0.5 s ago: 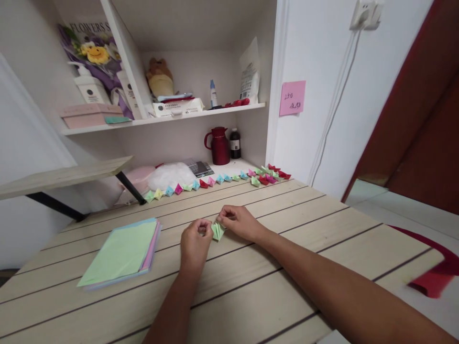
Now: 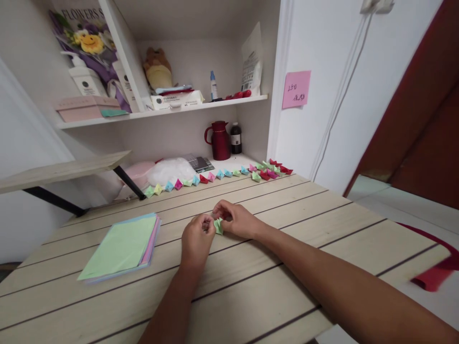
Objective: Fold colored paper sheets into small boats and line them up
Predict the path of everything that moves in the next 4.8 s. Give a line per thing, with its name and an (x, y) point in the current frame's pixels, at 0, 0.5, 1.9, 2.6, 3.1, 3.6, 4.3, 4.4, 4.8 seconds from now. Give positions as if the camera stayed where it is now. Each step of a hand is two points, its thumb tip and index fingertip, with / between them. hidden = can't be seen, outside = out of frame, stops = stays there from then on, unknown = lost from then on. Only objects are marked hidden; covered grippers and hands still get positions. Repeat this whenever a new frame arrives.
left hand: (210, 224)/(214, 223) (211, 221)/(215, 221) (209, 225)/(213, 225) (207, 233)/(217, 225) (212, 232)/(219, 219) (219, 232)/(222, 230) (219, 231)/(220, 227) (218, 228)/(217, 226) (217, 223)/(215, 224)
right hand: (222, 225)/(215, 215) (221, 224)/(215, 217) (221, 225)/(217, 222) (224, 225)/(220, 224) (223, 225)/(222, 224) (226, 228)/(223, 224) (226, 219)/(221, 220) (222, 217)/(218, 218) (223, 216)/(219, 216)

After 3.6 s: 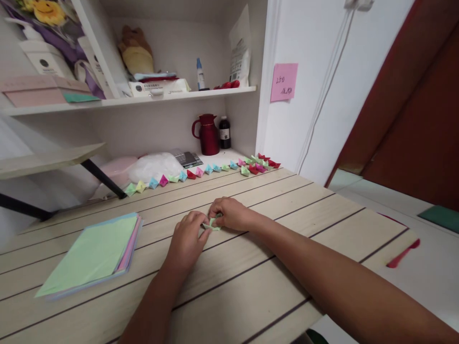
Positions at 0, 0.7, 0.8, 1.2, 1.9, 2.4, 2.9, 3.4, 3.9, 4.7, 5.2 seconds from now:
small green paper boat: (212, 225) (209, 220) (207, 219) (205, 215) (204, 213) (200, 212) (201, 213) (204, 215) (205, 224) (192, 208) (199, 217)
left hand: (207, 230)/(209, 228) (207, 229)/(207, 225) (205, 226)/(203, 223) (203, 221)/(201, 222) (204, 216)/(198, 217) (197, 212)/(189, 220) (199, 213)/(191, 220) (201, 213)/(187, 201) (207, 220)/(205, 222) (195, 208)/(196, 209) (200, 210)/(204, 213)
right hand: (214, 225)/(211, 221) (213, 216)/(209, 217) (209, 214)/(205, 216) (210, 213)/(206, 213) (210, 212)/(209, 213) (204, 210)/(207, 214) (206, 213)/(211, 211) (212, 211)/(208, 204) (209, 218)/(205, 216) (193, 217)/(201, 219) (198, 206)/(207, 219)

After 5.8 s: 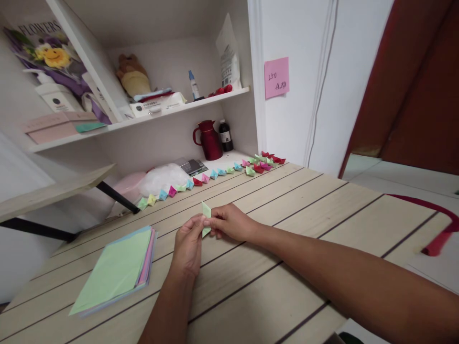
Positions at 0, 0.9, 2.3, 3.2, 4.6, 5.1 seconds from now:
small green paper boat: (207, 219) (204, 216) (214, 217) (204, 216) (211, 220) (219, 220)
left hand: (208, 218)/(209, 219) (207, 217)/(208, 229) (209, 220)/(213, 218) (210, 221)/(203, 207) (206, 220)/(209, 217) (212, 222)/(210, 210)
right hand: (202, 224)/(211, 232) (199, 230)/(212, 245) (207, 219)/(211, 219) (210, 220)/(210, 219) (214, 218)/(207, 222) (223, 212)/(217, 214)

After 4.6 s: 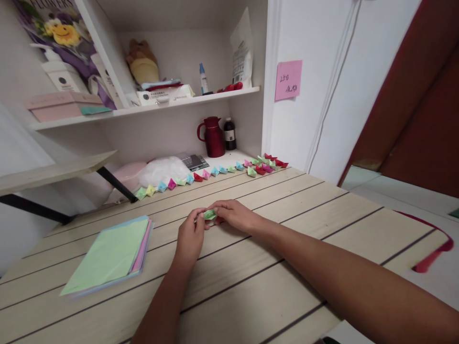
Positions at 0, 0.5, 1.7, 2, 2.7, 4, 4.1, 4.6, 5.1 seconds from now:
small green paper boat: (209, 215) (217, 216) (222, 214) (219, 212) (223, 217) (224, 224) stops
left hand: (205, 214)/(208, 212) (211, 216)/(209, 205) (218, 227)/(219, 231) (218, 224)/(217, 228) (218, 227)/(220, 220) (215, 229)/(223, 230) stops
right hand: (213, 213)/(205, 216) (222, 208)/(216, 210) (221, 199)/(218, 202) (221, 205)/(219, 205) (225, 208)/(223, 210) (227, 223)/(216, 213) (228, 222)/(216, 215) (228, 223)/(218, 223) (226, 223)/(222, 224)

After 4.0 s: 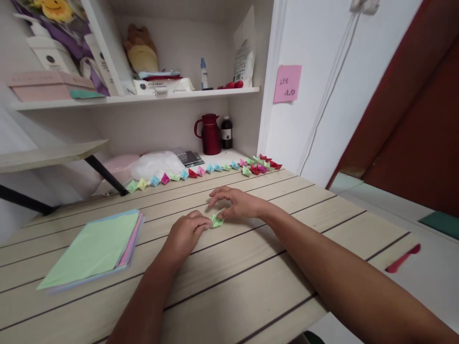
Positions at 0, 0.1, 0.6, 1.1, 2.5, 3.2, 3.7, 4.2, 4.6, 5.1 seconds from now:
small green paper boat: (217, 221) (216, 221) (217, 219) (216, 222) (217, 211) (213, 217) stops
left hand: (208, 225)/(215, 226) (208, 225)/(216, 227) (207, 225)/(216, 226) (207, 223)/(212, 228) (204, 222)/(210, 210) (198, 219)/(195, 201) (202, 226)/(205, 228) (211, 230)/(211, 235) stops
right hand: (220, 219)/(210, 210) (221, 219)/(210, 212) (220, 220)/(211, 220) (219, 220)/(215, 221) (232, 208)/(224, 202) (225, 214)/(223, 206) (228, 207)/(230, 206) (227, 234)/(226, 221) (222, 233)/(221, 222) (221, 226)/(223, 230)

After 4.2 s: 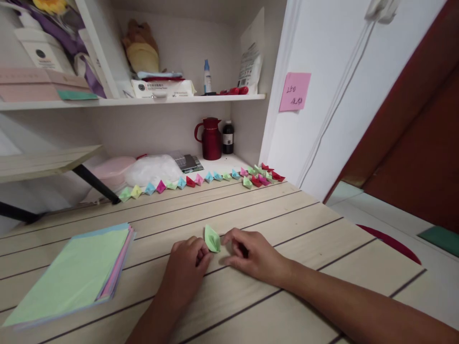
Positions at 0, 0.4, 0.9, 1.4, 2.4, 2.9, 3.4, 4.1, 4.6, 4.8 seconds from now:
small green paper boat: (212, 239) (212, 239) (212, 240) (231, 192) (236, 182) (237, 184) (237, 183) (237, 184) stops
left hand: (208, 254)/(207, 260) (204, 253)/(204, 261) (208, 252)/(205, 259) (207, 247)/(204, 258) (206, 245)/(207, 254) (207, 247)/(208, 256) (207, 246)/(208, 254) (207, 245)/(208, 255) stops
right hand: (225, 264)/(225, 247) (220, 261)/(219, 246) (218, 253)/(221, 256) (238, 199)/(236, 200) (242, 188)/(241, 189) (242, 187)/(242, 188) (243, 187)/(242, 188) (243, 184)/(243, 183) (221, 212)/(220, 211) (219, 217)/(216, 215)

